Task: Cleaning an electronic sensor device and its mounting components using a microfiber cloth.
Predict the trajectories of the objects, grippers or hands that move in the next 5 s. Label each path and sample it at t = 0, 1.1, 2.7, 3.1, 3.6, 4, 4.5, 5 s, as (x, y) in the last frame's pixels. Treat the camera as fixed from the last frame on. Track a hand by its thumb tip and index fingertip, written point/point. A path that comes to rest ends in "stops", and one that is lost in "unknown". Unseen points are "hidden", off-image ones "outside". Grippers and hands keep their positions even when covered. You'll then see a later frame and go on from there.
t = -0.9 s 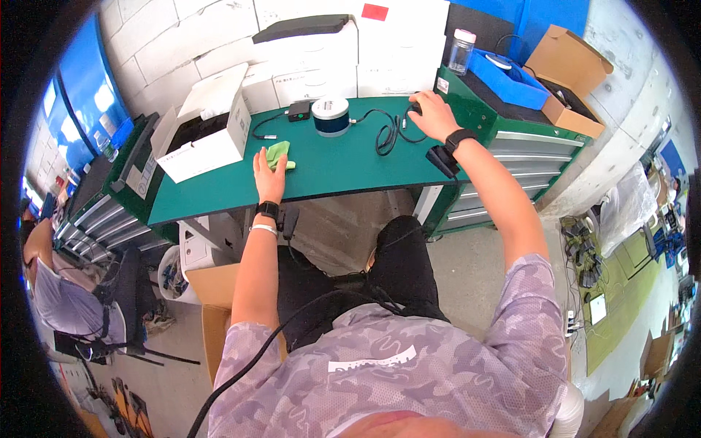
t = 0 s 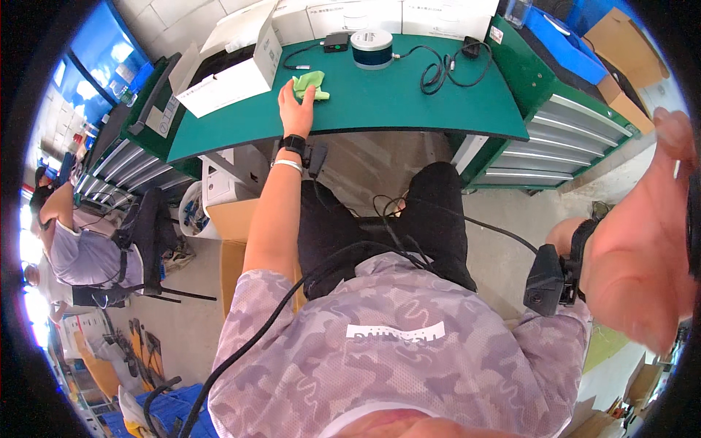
right hand: (620, 336)/(657, 196) (632, 296)/(650, 168) unknown

